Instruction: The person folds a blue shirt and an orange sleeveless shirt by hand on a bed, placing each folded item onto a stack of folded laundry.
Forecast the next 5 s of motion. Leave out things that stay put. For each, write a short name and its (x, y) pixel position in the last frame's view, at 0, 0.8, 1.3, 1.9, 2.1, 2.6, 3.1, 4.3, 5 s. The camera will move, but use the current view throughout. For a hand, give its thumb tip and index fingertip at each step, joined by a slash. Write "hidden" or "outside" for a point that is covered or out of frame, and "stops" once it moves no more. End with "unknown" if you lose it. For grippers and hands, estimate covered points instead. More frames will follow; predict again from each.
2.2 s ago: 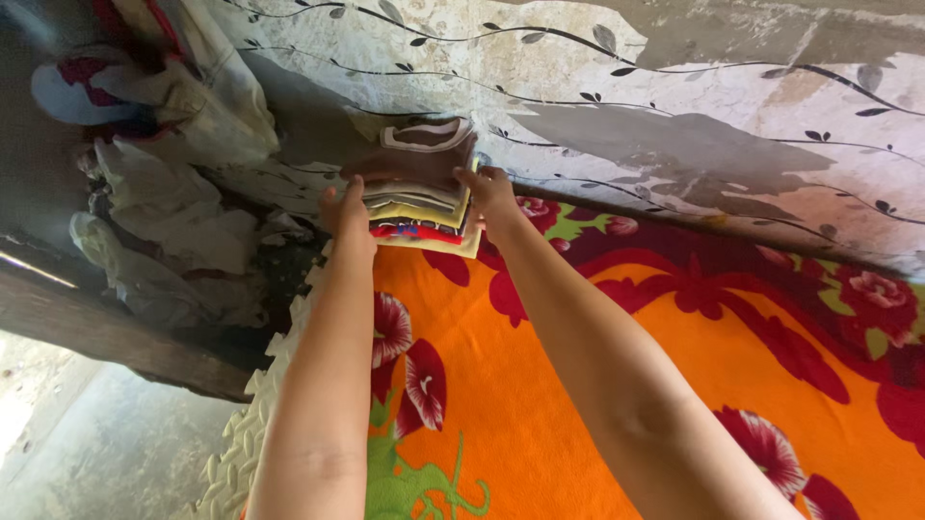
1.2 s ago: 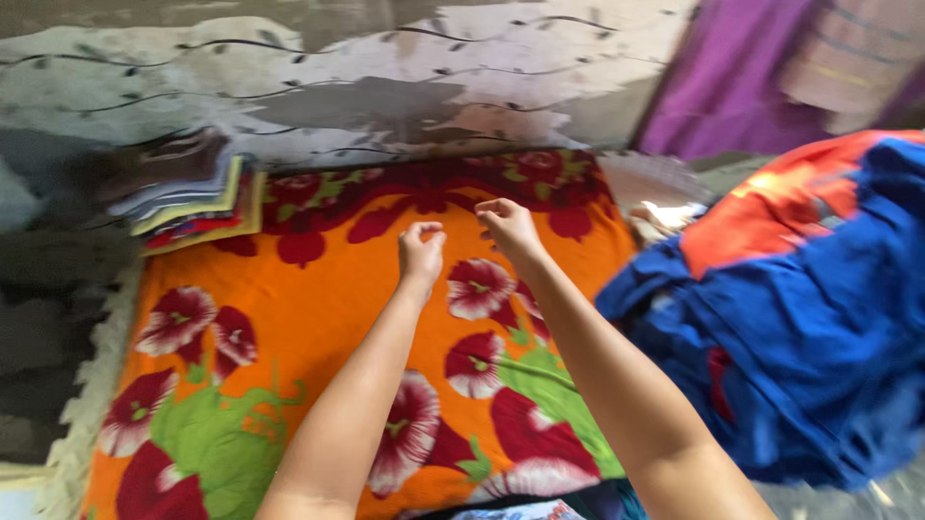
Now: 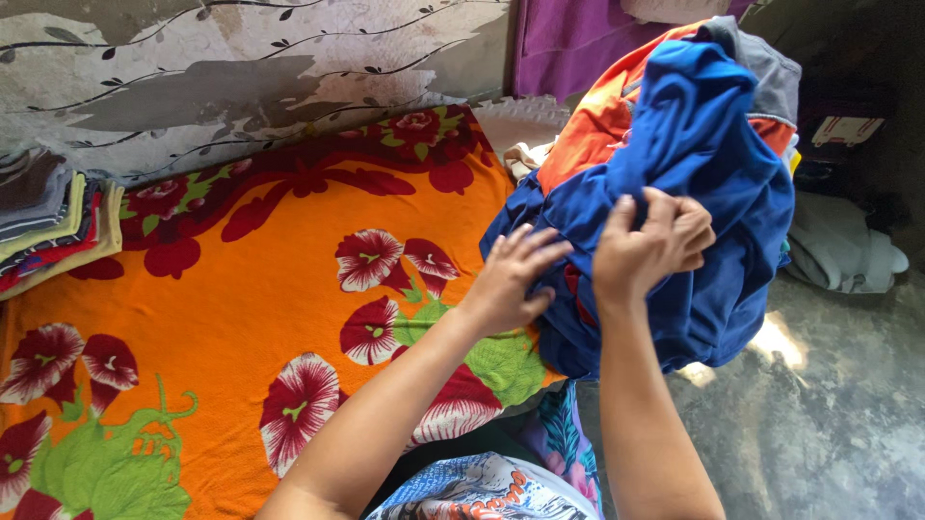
blue shirt with red stripe: (689, 152) (334, 281) (292, 315) (309, 325) (312, 336) (319, 332) (338, 315) (337, 312) (344, 316)
left hand: (549, 296)/(569, 242) (272, 260)/(271, 254) (302, 340)/(242, 323) (232, 328)/(241, 313) (221, 318)/(240, 304) (226, 320)/(239, 314) (280, 317)/(290, 319) (184, 312)/(205, 310) (233, 329)/(219, 318)
right hand: (623, 205)/(642, 200) (350, 211)/(348, 198) (324, 313)/(318, 280) (339, 266)/(338, 272) (313, 293)/(319, 285) (332, 277)/(315, 294) (340, 285)/(306, 284) (393, 243)/(387, 246) (403, 257)/(410, 258)

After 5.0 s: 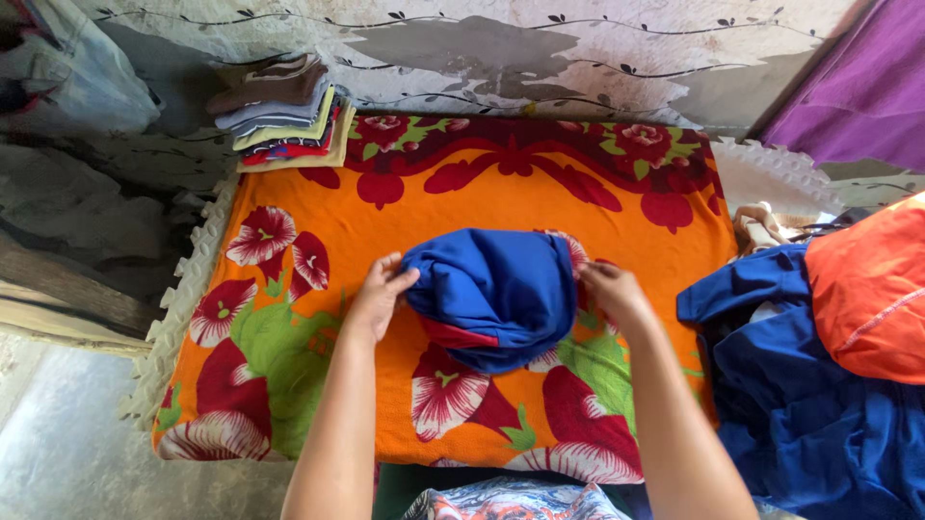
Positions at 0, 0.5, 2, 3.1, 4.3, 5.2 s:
left hand: (415, 271)/(401, 255) (431, 269)/(429, 282) (443, 258)/(440, 269) (388, 266)/(373, 260) (429, 277)/(428, 254) (426, 290)/(421, 279)
right hand: (581, 267)/(582, 269) (483, 302)/(491, 289) (562, 293)/(558, 301) (605, 289)/(616, 296) (632, 269)/(626, 256) (643, 255)/(645, 252)

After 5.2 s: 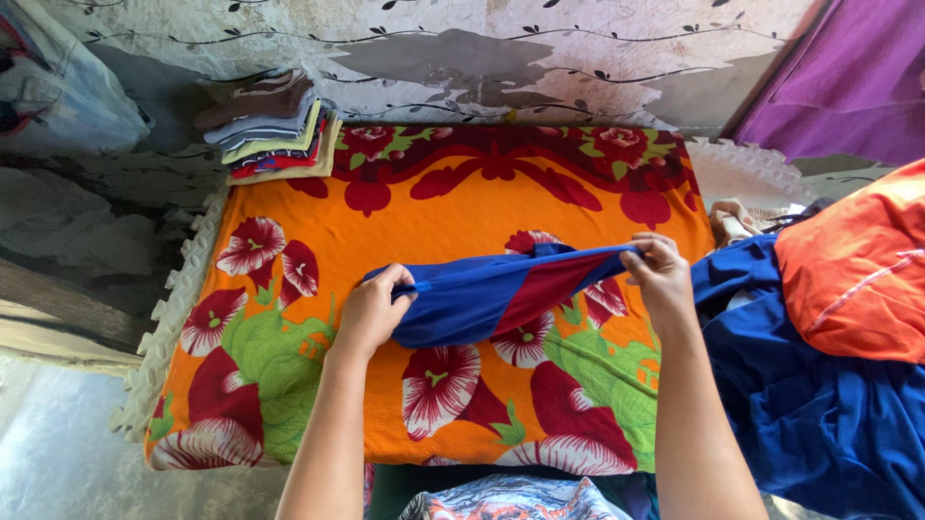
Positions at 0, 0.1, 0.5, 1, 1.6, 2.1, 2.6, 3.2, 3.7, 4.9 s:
blue shirt with red stripe: (494, 295) (495, 295) (492, 286) (497, 276) (494, 307) (490, 305) (518, 141) (489, 243) (484, 258) (480, 280)
left hand: (413, 293)/(407, 283) (407, 298)/(408, 284) (369, 284)/(370, 278) (351, 262)/(349, 258) (365, 233)/(352, 231) (374, 229)/(376, 228) (302, 137)/(312, 143) (371, 296)/(376, 285) (352, 319)/(359, 291) (358, 333)/(353, 306)
right hand: (624, 252)/(626, 249) (631, 251)/(629, 248) (642, 249)/(642, 246) (681, 242)/(685, 232) (628, 239)/(633, 237) (624, 230)/(622, 232) (719, 164)/(722, 156) (616, 303)/(608, 309) (624, 336)/(608, 323) (602, 366)/(592, 339)

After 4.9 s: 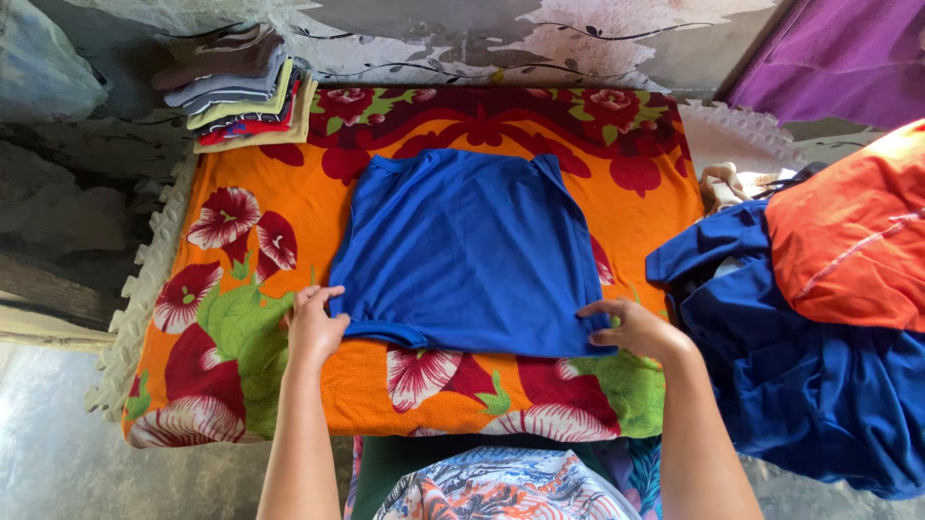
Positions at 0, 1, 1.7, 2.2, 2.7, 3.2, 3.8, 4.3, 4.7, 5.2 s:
blue shirt with red stripe: (468, 257) (478, 274) (485, 270) (485, 272) (482, 271) (467, 272) (468, 272) (468, 270) (473, 264) (468, 249)
left hand: (342, 314)/(336, 286) (374, 161)/(366, 165) (432, 170)/(430, 157) (434, 153)/(422, 151) (434, 158)/(408, 159) (377, 168)/(362, 177) (369, 163)/(349, 172) (359, 166)/(346, 167) (390, 166)/(372, 150) (409, 268)/(375, 236)
right hand: (592, 342)/(582, 315) (542, 167)/(545, 163) (582, 135)/(577, 142) (573, 149)/(580, 149) (566, 156)/(582, 150) (509, 176)/(517, 151) (509, 179)/(518, 154) (509, 177)/(519, 151) (502, 181)/(518, 150) (527, 262)/(549, 227)

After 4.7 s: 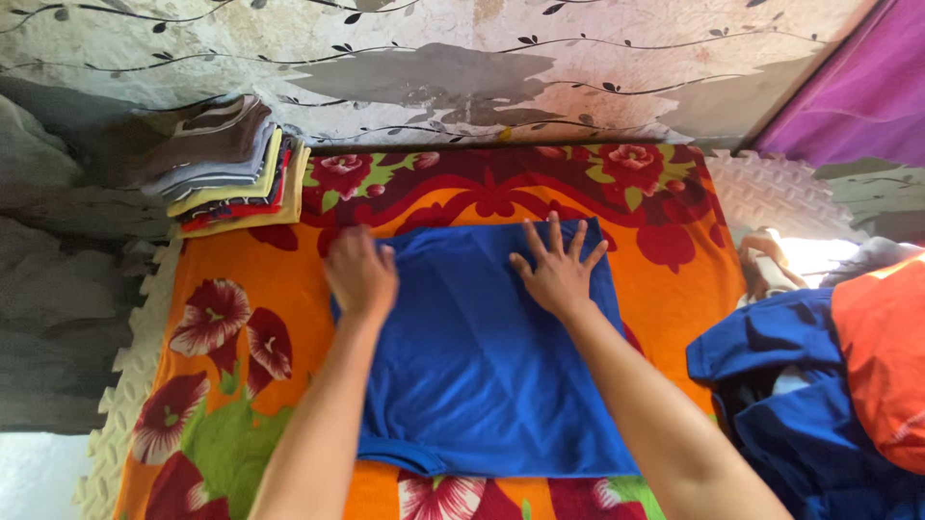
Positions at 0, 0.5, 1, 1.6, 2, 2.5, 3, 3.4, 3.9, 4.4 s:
blue shirt with red stripe: (484, 351) (478, 341) (478, 341) (482, 350) (484, 346) (480, 306) (478, 301) (477, 298) (482, 326) (482, 331)
left hand: (386, 248)/(364, 231) (411, 374)/(371, 338) (420, 408)/(393, 377) (359, 466)/(364, 442) (349, 457)/(356, 437) (362, 339)/(356, 342) (358, 339)/(339, 339) (357, 335)/(336, 328) (359, 373)/(339, 369) (361, 382)/(338, 375)
right hand: (513, 260)/(530, 222) (547, 361)/(572, 318) (557, 384)/(574, 348) (621, 502)/(619, 477) (635, 479)/(629, 455) (625, 317)/(616, 307) (614, 318)/(632, 341) (615, 310)/(629, 314) (632, 346)/(647, 352) (628, 362)/(647, 356)

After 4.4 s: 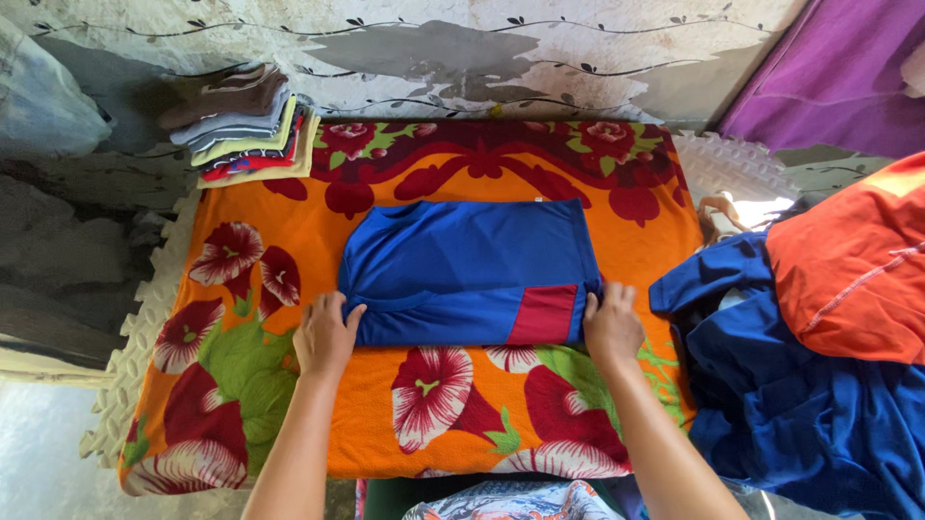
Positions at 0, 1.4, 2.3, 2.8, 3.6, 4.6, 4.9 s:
blue shirt with red stripe: (468, 276) (467, 286) (457, 286) (473, 287) (471, 298) stops
left hand: (362, 306)/(342, 301) (378, 220)/(364, 210) (351, 206)/(336, 215) (373, 216)/(374, 213) (359, 294)/(351, 279) (341, 252)/(337, 277) (342, 250)/(334, 270)
right hand: (592, 296)/(609, 291) (526, 234)/(536, 207) (528, 227)/(536, 204) (557, 209)/(551, 202) (585, 301)/(588, 286) (599, 237)/(598, 255) (590, 240)/(603, 257)

